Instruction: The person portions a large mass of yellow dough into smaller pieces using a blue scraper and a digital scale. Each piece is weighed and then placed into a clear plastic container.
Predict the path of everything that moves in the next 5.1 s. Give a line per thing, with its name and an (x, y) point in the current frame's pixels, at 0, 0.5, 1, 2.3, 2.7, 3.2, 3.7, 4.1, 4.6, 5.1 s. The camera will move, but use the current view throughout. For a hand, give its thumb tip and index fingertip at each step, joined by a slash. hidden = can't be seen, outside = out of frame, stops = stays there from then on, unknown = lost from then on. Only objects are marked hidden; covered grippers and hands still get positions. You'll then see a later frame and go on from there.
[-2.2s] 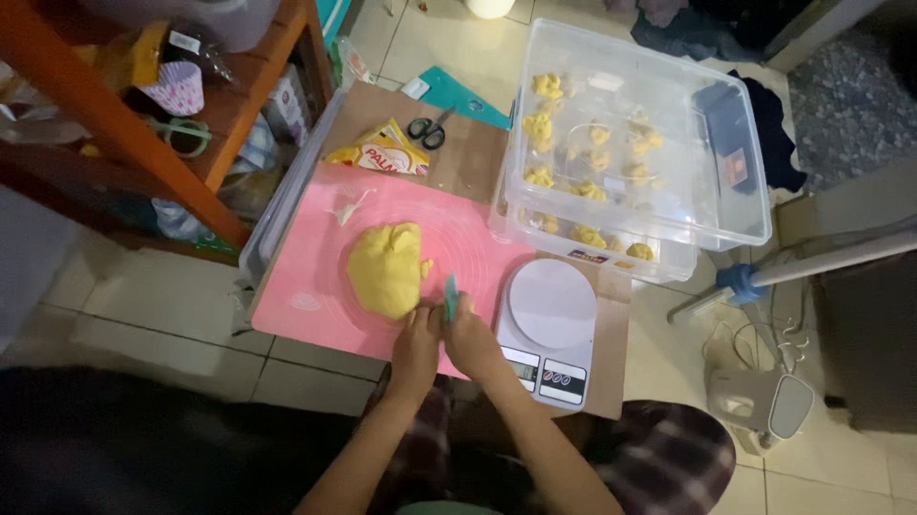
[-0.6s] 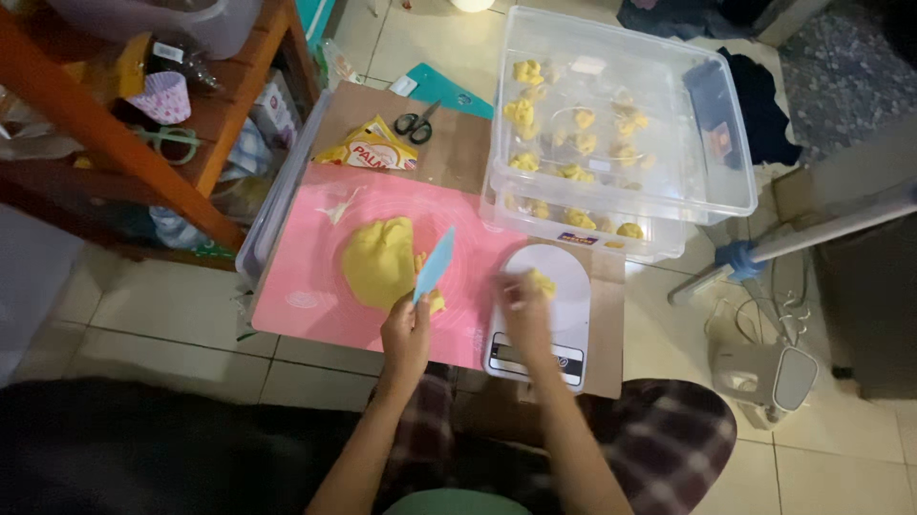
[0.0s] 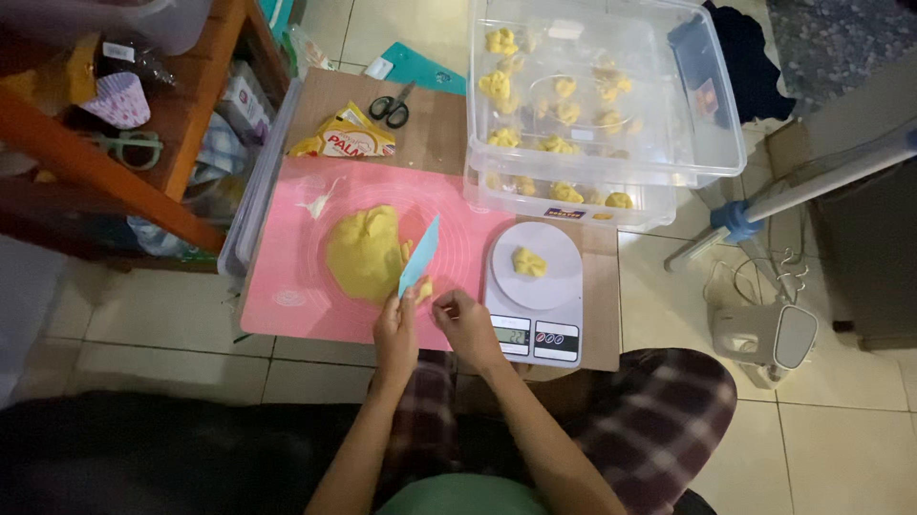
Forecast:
blue dough scraper: (420, 257) (408, 260) (411, 260) (453, 265) (435, 244) (389, 284) (405, 268) (420, 282) (445, 265) (419, 270)
small yellow dough piece: (529, 262) (529, 262) (527, 261) hidden hidden (446, 277) (527, 261) stops
left hand: (413, 288)/(414, 280) (400, 297)/(397, 286) (403, 297)/(398, 284) (442, 309)/(430, 280) (441, 318)/(434, 289) (393, 299)/(384, 269) (401, 299)/(403, 275) (415, 314)/(415, 287) (431, 312)/(425, 274) (426, 293)/(418, 266)
right hand: (435, 311)/(437, 305) (418, 302)/(426, 295) (528, 261)/(541, 245) (464, 268)/(464, 256) (435, 267)/(445, 248) (438, 248)/(433, 249) (534, 272)/(525, 247) (488, 284)/(484, 259) (440, 293)/(443, 266) (543, 254)/(538, 233)

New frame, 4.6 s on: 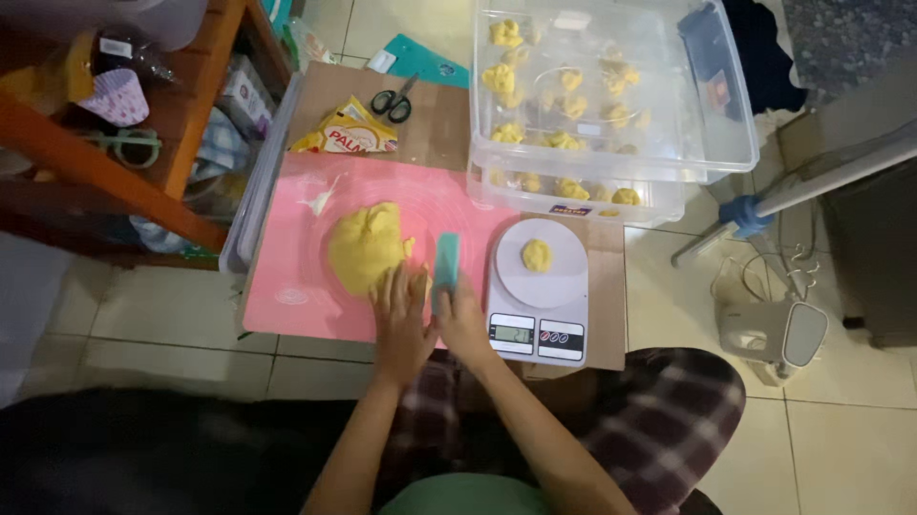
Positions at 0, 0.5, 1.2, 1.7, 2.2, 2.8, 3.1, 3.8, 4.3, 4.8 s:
blue dough scraper: (446, 265) (420, 269) (429, 277) (430, 275) (427, 263) (446, 250) (436, 236) (425, 269) stops
small yellow dough piece: (536, 255) (535, 255) (531, 258) (457, 255) (450, 249) hidden hidden hidden (537, 261) (535, 259)
left hand: (432, 312)/(426, 273) (426, 293)/(419, 265) (428, 296)/(423, 265) (423, 302)/(423, 265) (423, 302)/(422, 268) (428, 298)/(420, 264) (433, 298)/(420, 264) (418, 300)/(409, 265) stops
right hand: (440, 293)/(444, 265) (545, 253)/(540, 232) (531, 264)/(531, 253) (464, 247)/(478, 233) (428, 281)/(442, 240) (458, 257)/(456, 239) (451, 253)/(447, 237) (445, 260)/(431, 247) (539, 265)/(541, 250) (423, 308)/(437, 257)

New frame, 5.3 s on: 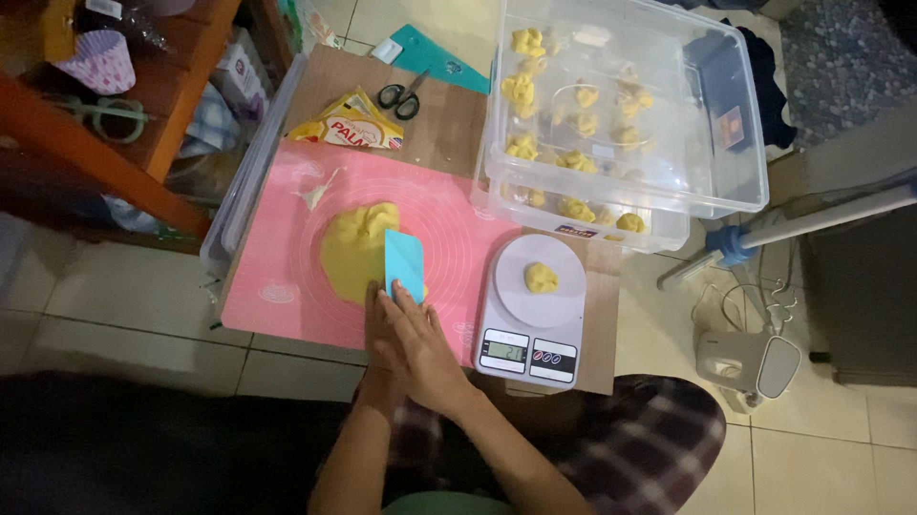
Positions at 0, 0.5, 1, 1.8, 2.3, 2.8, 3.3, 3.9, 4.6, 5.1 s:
blue dough scraper: (404, 266) (417, 276) (424, 273) (426, 276) (472, 296) (475, 310) (449, 287) (334, 329) (362, 288) (352, 296)
small yellow dough piece: (540, 276) (538, 284) (585, 89) (578, 107) stops
small yellow dough piece: hidden hidden hidden hidden (418, 297) (418, 297) (424, 311) (430, 330) (503, 304) (556, 285)
left hand: (424, 321)/(409, 284) (416, 308)/(412, 273) (420, 314)/(414, 270) (420, 314)/(416, 273) (346, 350)/(318, 343) (331, 325)/(334, 321) (381, 363)/(349, 350) (319, 357)/(325, 353) (343, 314)/(353, 299) (332, 324)/(341, 326)
right hand: (380, 348)/(381, 296) (538, 295)/(533, 278) (598, 83)/(594, 87) (517, 191)/(509, 178) (479, 307)/(487, 289) (483, 323)/(493, 301) (460, 302)/(471, 266) (430, 339)/(424, 323) (538, 279)/(557, 258) (411, 269)/(411, 251)

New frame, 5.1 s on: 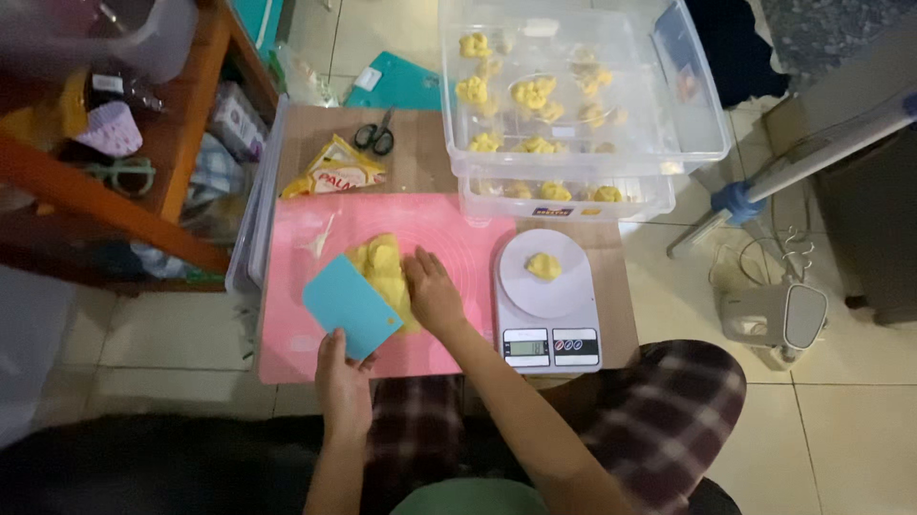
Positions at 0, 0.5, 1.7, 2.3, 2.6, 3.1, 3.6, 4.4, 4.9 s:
blue dough scraper: (351, 306) (347, 307) (376, 315) (415, 298) (506, 305) (487, 329) (466, 296) (448, 301) (400, 311)
left hand: (336, 334)/(346, 335) (334, 335)/(343, 330) (361, 340)/(372, 335) (400, 318)/(400, 316) (471, 340)/(479, 326) (471, 332)/(465, 328) (455, 331)/(457, 327) (423, 299)/(424, 293) (381, 324)/(382, 324)
right hand: (407, 275)/(405, 258) (421, 288)/(421, 284) (485, 303)/(478, 296) (470, 279)/(458, 280) (506, 308)/(514, 296) (491, 339)/(494, 326) (467, 323)/(473, 303) (471, 287)/(456, 291) (547, 275)/(542, 268)

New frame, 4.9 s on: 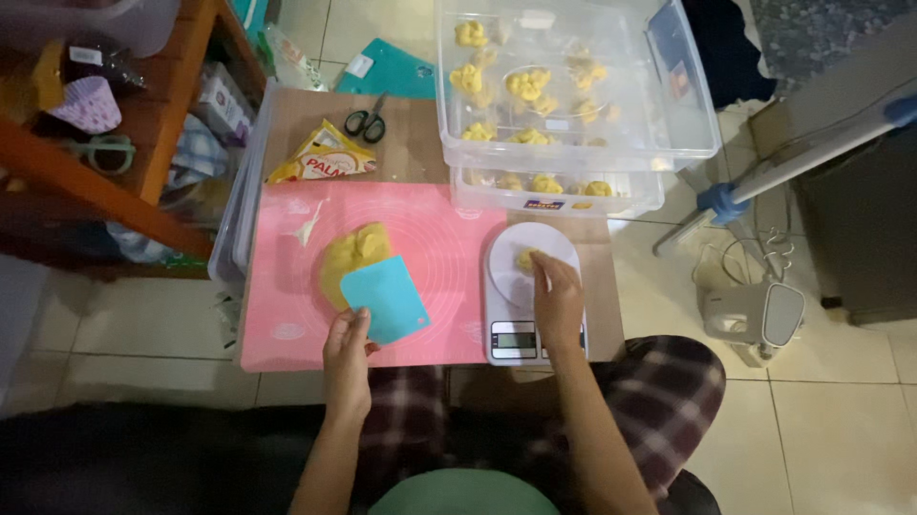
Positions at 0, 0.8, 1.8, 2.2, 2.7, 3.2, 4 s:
blue dough scraper: (384, 299) (366, 299) (371, 301) (370, 291) (357, 294) (358, 230) (372, 215)
small yellow dough piece: (529, 260) (529, 260) (528, 259) (543, 29) (525, 54) (504, 35) (504, 35)
left hand: (364, 311)/(365, 312) (346, 315)/(354, 314) (349, 318)/(358, 319) (346, 310)/(350, 306) (336, 311)/(338, 310) (335, 250)/(342, 250) (378, 249)/(377, 231)
right hand: (532, 267)/(527, 259) (430, 355)/(413, 343) (523, 263)/(520, 252) (546, 15)/(545, 32) (536, 45)/(539, 51) (395, 171)/(391, 170) (381, 237)/(384, 213)

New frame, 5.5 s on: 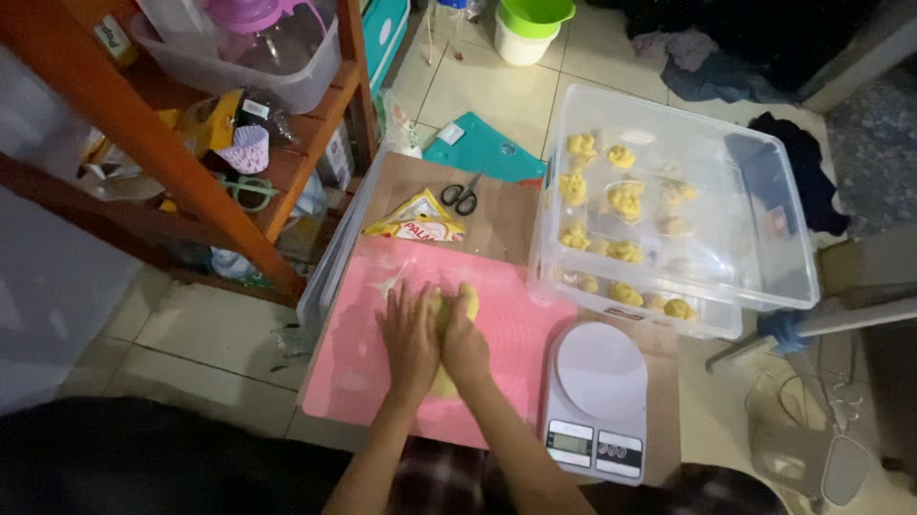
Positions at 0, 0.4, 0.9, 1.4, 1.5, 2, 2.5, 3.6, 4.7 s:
blue dough scraper: hidden (489, 315) (469, 353) (467, 320) (482, 356) (515, 348) (486, 349) (416, 344) (433, 349)
long yellow dough strip: (468, 302) (478, 300) (484, 314) (486, 313) (493, 321) stops
small yellow dough piece: hidden hidden hidden hidden hidden hidden (492, 377) (499, 372) (622, 368)
left hand: (435, 313)/(434, 287) (446, 332)/(449, 317) (445, 335)/(448, 318) (441, 336)/(447, 316) (442, 336)/(442, 311) (489, 408)/(483, 376) (485, 408)/(481, 379) (401, 360)/(401, 359) (414, 370)/(421, 381)
right hand: (458, 327)/(464, 303) (488, 321)/(503, 304) (471, 381)/(478, 358) (464, 348)/(482, 316) (485, 358)/(506, 337) (524, 362)/(528, 342) (507, 360)/(500, 349) (477, 389)/(480, 375) (465, 445)/(468, 390)

